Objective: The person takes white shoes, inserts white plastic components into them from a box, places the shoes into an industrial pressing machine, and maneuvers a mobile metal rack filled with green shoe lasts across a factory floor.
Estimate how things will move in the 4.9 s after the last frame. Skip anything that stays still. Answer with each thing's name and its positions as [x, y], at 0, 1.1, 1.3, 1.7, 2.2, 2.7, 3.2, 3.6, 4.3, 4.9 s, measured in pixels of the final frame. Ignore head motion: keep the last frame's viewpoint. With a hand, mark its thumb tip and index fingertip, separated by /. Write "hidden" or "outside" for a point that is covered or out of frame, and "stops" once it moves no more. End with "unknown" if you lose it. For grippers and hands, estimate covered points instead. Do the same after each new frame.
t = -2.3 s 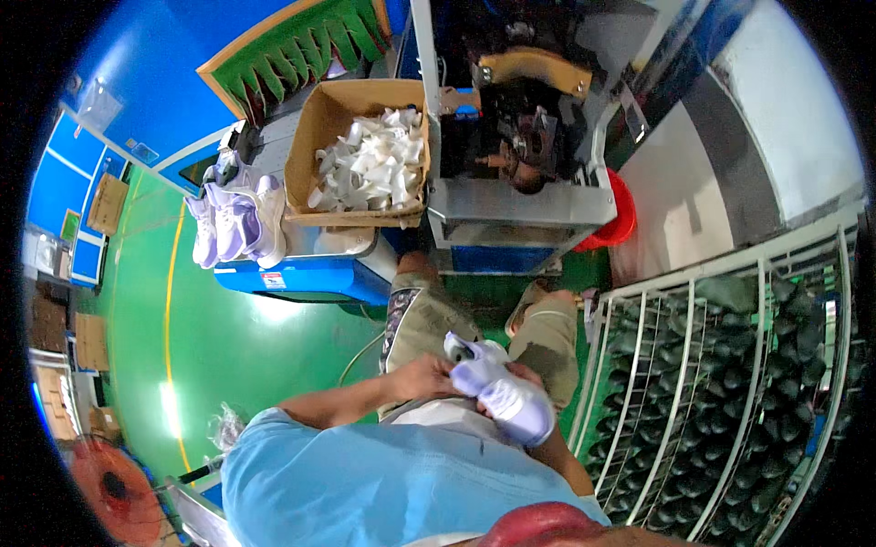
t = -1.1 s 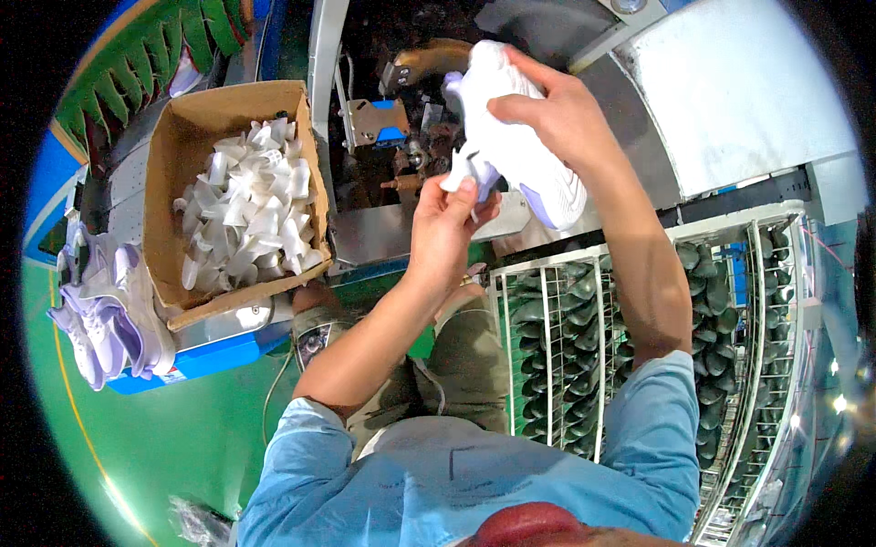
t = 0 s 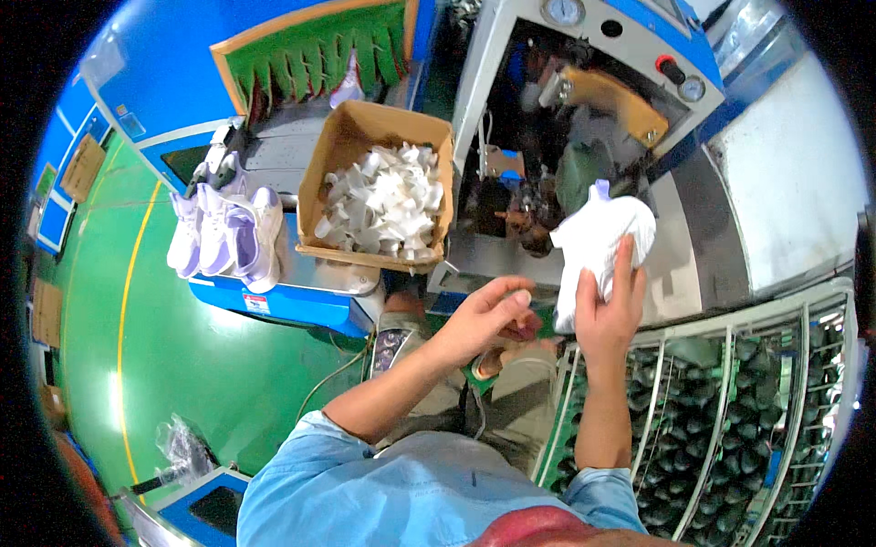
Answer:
white and lavender sneaker: [600, 253] [496, 400] [508, 406] [456, 392] [236, 231] [239, 329] hidden hidden hidden hidden
white and lavender sneaker: [257, 238] hidden hidden hidden [270, 234] [204, 324] hidden hidden hidden hidden
white and lavender sneaker: [348, 86] [348, 86] [348, 86] [348, 86] [348, 86] [348, 86] [348, 86] [348, 86] [318, 114] [240, 182]
green shoe last: [578, 175] [743, 386] [775, 389] hidden hidden hidden hidden hidden hidden hidden
left hand: [517, 291]/[528, 289] [478, 408]/[476, 398] [490, 422]/[488, 409] [415, 379]/[409, 366] [253, 284]/[250, 277] [233, 370]/[221, 369] unknown
right hand: [589, 275]/[621, 235] [730, 425]/[730, 397] [766, 415]/[776, 401] [780, 379]/[783, 379] [758, 408]/[753, 396] [661, 329]/[651, 323] [514, 296]/[503, 290] [557, 244]/[554, 246] [548, 257]/[547, 273] [540, 242]/[542, 258]

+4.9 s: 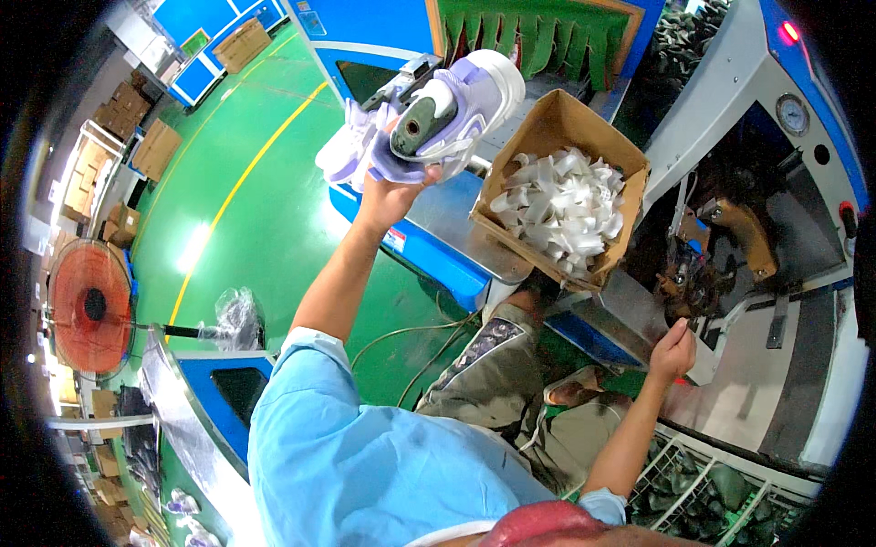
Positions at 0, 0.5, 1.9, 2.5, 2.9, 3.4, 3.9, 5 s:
white and lavender sneaker: [452, 116] [441, 172] [450, 198] stops
white and lavender sneaker: [498, 71] [498, 71] [495, 73] [422, 144] [426, 176] hidden hidden hidden
left hand: [443, 172]/[418, 121] [422, 230]/[419, 174] [492, 103]/[469, 85] [408, 199]/[389, 172] [426, 182]/[407, 156] [450, 154]/[435, 138] [545, 140]/[535, 113] [565, 131]/[547, 111]
right hand: [683, 320]/[675, 335] [682, 320]/[675, 332] [680, 339]/[672, 352] [679, 323]/[671, 342] [680, 320]/[672, 338] [663, 311]/[665, 313] [675, 313]/[669, 335] [613, 371]/[634, 364]

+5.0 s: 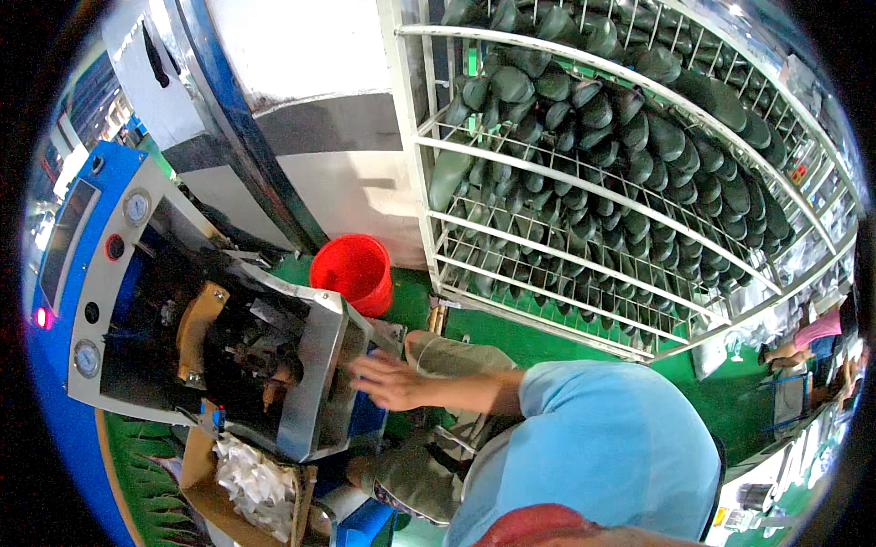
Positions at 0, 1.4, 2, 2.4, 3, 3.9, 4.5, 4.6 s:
white and lavender sneaker: hidden [172, 486] [173, 460] [182, 471] [185, 473] [183, 479] hidden hidden
left hand: [207, 470]/[200, 481] outside [203, 478]/[189, 471] [174, 467]/[163, 456] [182, 485]/[170, 471] [227, 510]/[219, 501] [203, 483]/[211, 477] [204, 459]/[215, 455]
right hand: [376, 388]/[360, 374] [355, 374]/[355, 368] [315, 385]/[331, 375] [317, 383]/[332, 375] [318, 386]/[331, 377] [305, 395]/[318, 389] [321, 400]/[340, 393] [343, 405]/[358, 393]

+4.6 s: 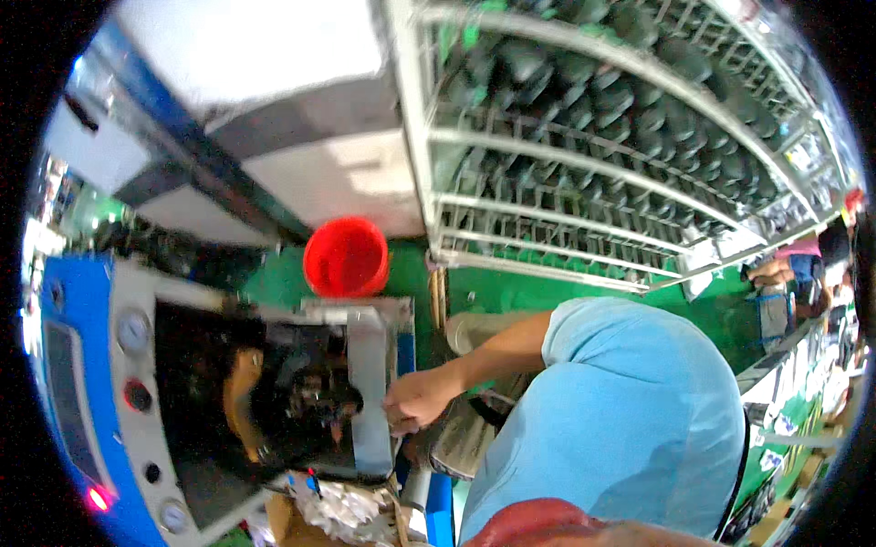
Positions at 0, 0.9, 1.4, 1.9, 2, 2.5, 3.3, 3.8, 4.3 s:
white metal rack of green shoe lasts: [609, 137] [609, 137] [609, 137] [647, 128] [645, 103] [607, 102] [604, 54] [605, 62] [609, 62]
left hand: [304, 538]/[308, 528] [441, 252]/[462, 263] [558, 100]/[563, 132] outside/[283, 24] [296, 16]/[271, 61] [309, 37]/[298, 53] [403, 50]/[367, 55] [396, 14]/[365, 23] [410, 5]/[381, 6]
right hand: [397, 428]/[405, 411] [691, 313]/[687, 301] [743, 292]/[736, 290] [780, 184]/[784, 216] [775, 187]/[785, 219] [773, 203]/[789, 226] [795, 210]/[789, 208] [780, 222]/[778, 224] [783, 223]/[781, 220]

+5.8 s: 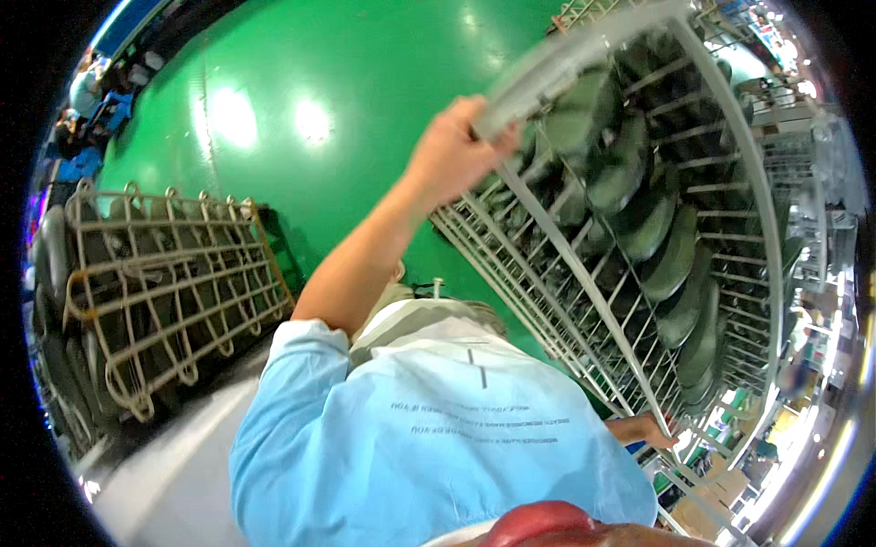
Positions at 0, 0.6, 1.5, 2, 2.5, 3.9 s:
white metal rack of green shoe lasts: [637, 232] [592, 136] [563, 74] [558, 87] [553, 67] outside
left hand: [512, 140]/[508, 122] [451, 140]/[492, 121] [722, 36]/[730, 53] [748, 95]/[749, 106] [742, 63]/[739, 74] unknown
right hand: [682, 433]/[684, 414] [660, 368]/[654, 350] [524, 283]/[532, 264] [501, 265]/[506, 236] [466, 198]/[478, 167] outside

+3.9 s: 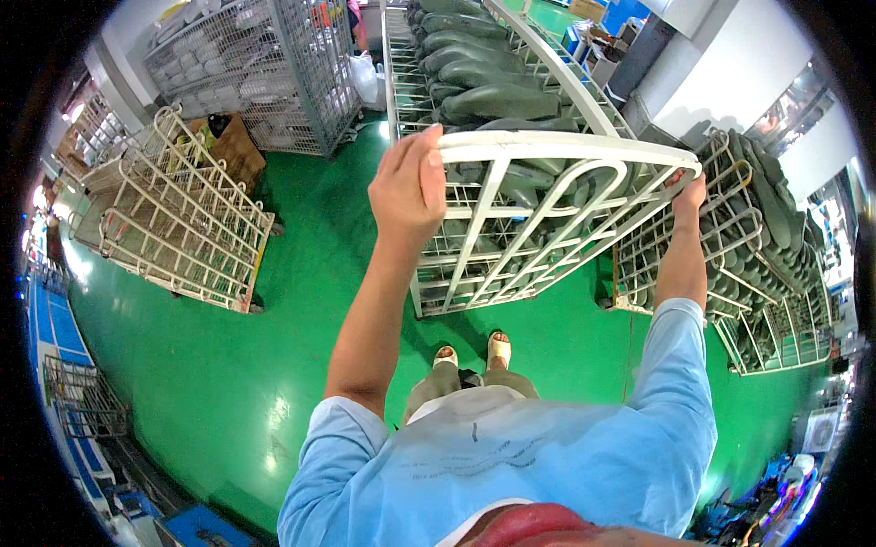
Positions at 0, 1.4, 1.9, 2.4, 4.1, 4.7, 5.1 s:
white metal rack of green shoe lasts: [513, 157] [361, 296] [281, 275] [272, 215] [398, 13] outside outside
left hand: [429, 154]/[434, 133] [149, 406]/[143, 365] [116, 339]/[128, 300] [142, 245]/[155, 209] outside outside outside
right hand: [696, 170]/[682, 167] [546, 499]/[555, 504] [481, 518]/[485, 515] [489, 430]/[497, 429] [425, 64]/[437, 64] [436, 35]/[442, 33] [434, 23]/[439, 20]

